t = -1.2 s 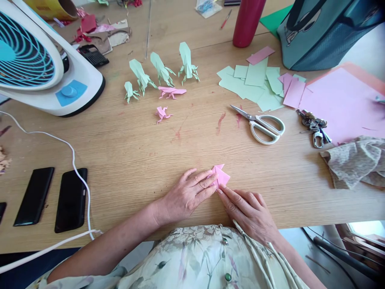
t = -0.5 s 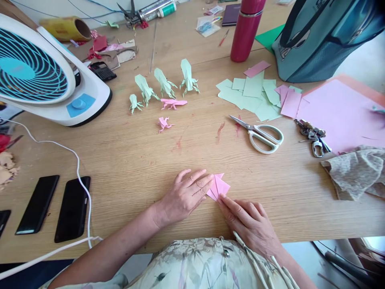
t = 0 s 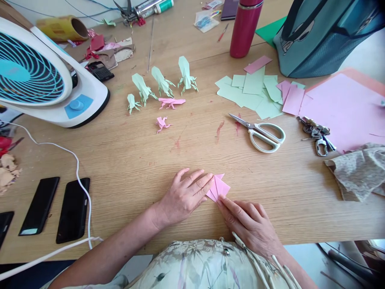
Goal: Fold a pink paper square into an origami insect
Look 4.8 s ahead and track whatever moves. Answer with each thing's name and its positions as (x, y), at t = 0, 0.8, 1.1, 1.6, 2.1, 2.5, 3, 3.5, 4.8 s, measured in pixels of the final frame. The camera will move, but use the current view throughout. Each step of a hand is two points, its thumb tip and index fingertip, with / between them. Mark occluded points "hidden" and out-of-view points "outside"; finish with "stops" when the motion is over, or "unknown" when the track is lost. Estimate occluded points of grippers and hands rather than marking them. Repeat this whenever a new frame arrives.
partly folded pink origami paper: (218, 188) (218, 188) (220, 188) (221, 188) (220, 196) (216, 189) (220, 195) (217, 182) (213, 171)
left hand: (207, 196)/(214, 182) (210, 212)/(214, 183) (219, 230)/(220, 185) (220, 236)/(224, 190) (222, 230)/(222, 187) (213, 194)/(215, 176) (225, 183)/(217, 186) (225, 169)/(214, 173) (214, 161)/(209, 172)
right hand: (230, 218)/(217, 204) (231, 218)/(217, 205) (231, 219)/(218, 205) (232, 220)/(217, 205) (239, 204)/(226, 191) (223, 194)/(224, 188) (227, 188)/(229, 178) (212, 179)/(219, 183) (209, 186)/(218, 190)

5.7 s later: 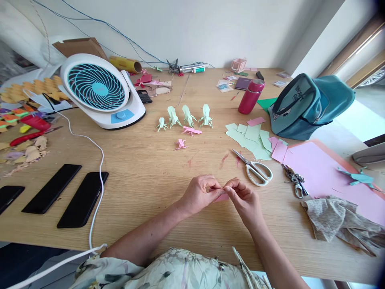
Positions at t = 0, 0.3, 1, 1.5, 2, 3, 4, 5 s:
partly folded pink origami paper: (221, 195) (223, 195) (223, 193) (223, 188) (221, 189) (223, 187) (217, 179) (219, 181)
left hand: (226, 189)/(221, 198) (227, 189)/(225, 196) (223, 187)/(222, 192) (229, 192)/(226, 189) (222, 188)/(220, 192) (223, 186)/(217, 190) (214, 175)/(209, 182) (220, 182)/(215, 186)
right hand: (226, 187)/(226, 192) (229, 186)/(230, 193) (232, 183)/(232, 190) (234, 181)/(234, 189) (225, 185)/(224, 189) (231, 182)/(227, 188) (233, 181)/(228, 190) (226, 182)/(225, 189)

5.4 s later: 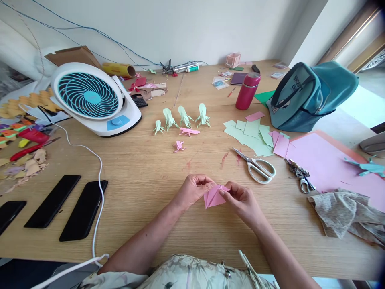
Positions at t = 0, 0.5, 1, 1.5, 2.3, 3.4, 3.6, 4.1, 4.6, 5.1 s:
partly folded pink origami paper: (214, 196) (214, 199) (214, 201) (214, 195) (215, 189) (215, 191) (216, 193) (215, 191) (218, 186) (218, 195)
left hand: (219, 185)/(215, 190) (219, 188)/(217, 193) (221, 191)/(215, 194) (217, 186)/(215, 188) (215, 178)/(209, 186) (221, 188)/(218, 183) (222, 188)/(218, 182) (221, 187)/(216, 180) (221, 189)/(216, 179) (222, 198)/(221, 189)
right hand: (219, 192)/(223, 199) (218, 193)/(222, 199) (216, 195)/(222, 201) (215, 194)/(218, 200) (212, 197)/(218, 204) (221, 191)/(222, 195) (221, 189)/(222, 189) (224, 187)/(225, 195) (231, 184)/(230, 189) (228, 207)/(221, 205)

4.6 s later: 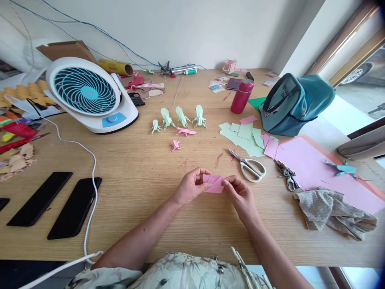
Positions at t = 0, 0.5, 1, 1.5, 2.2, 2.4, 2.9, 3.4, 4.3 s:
partly folded pink origami paper: (213, 184) (213, 192) (212, 199) (212, 198) stops
left hand: (215, 186)/(211, 177) (216, 194)/(215, 186) (204, 204)/(210, 207) (208, 204)/(209, 206) (206, 200)/(206, 204) (207, 200)/(205, 204) (207, 200)/(205, 203) (204, 198)/(206, 201) (210, 226)/(212, 204)
right hand: (225, 181)/(223, 186) (221, 203)/(215, 201) (218, 209)/(214, 208) (218, 209)/(215, 213) (217, 203)/(214, 205) (217, 202)/(214, 205) (220, 202)/(216, 204) (220, 202)/(214, 206) (232, 210)/(214, 204)

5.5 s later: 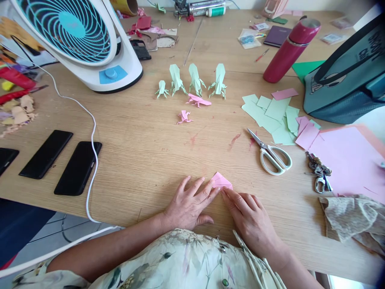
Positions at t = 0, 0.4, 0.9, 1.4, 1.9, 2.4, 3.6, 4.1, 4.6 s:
partly folded pink origami paper: (221, 181) (221, 182) (221, 182) (220, 182) (220, 186) (220, 186) (220, 188) (215, 204) (213, 203)
left hand: (216, 222)/(219, 190) (216, 222)/(216, 188) (215, 219)/(215, 189) (214, 222)/(213, 188) (213, 223)/(212, 193) (215, 221)/(215, 194) (212, 220)/(216, 197) (210, 201)/(207, 202) (208, 200)/(208, 198)
right hand: (235, 209)/(222, 195) (231, 210)/(221, 194) (228, 208)/(222, 192) (229, 208)/(223, 190) (230, 207)/(226, 190) (231, 205)/(227, 188) (227, 192)/(228, 192) (225, 196)/(224, 196) (218, 205)/(224, 207)

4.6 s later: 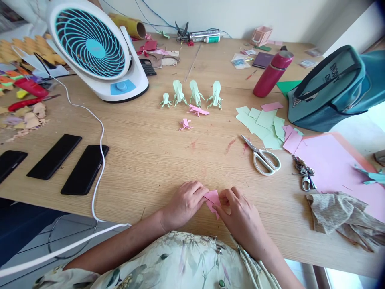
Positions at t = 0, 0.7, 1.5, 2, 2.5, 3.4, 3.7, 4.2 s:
partly folded pink origami paper: (212, 201) (213, 204) (215, 188) (211, 193) (213, 193) (217, 188) (219, 191) (217, 190)
left hand: (208, 197)/(208, 196) (205, 193)/(208, 189) (218, 187)/(213, 185) (217, 189)/(209, 191) (216, 184)/(211, 189) (207, 187)/(217, 185) (215, 195)/(225, 195) (214, 195)/(221, 197)
right hand: (217, 203)/(222, 205) (221, 197)/(219, 200) (221, 192)/(220, 192) (217, 191)/(217, 200) (219, 190)/(217, 198) (224, 187)/(223, 184) (224, 188)/(224, 190) (226, 201)/(221, 198)

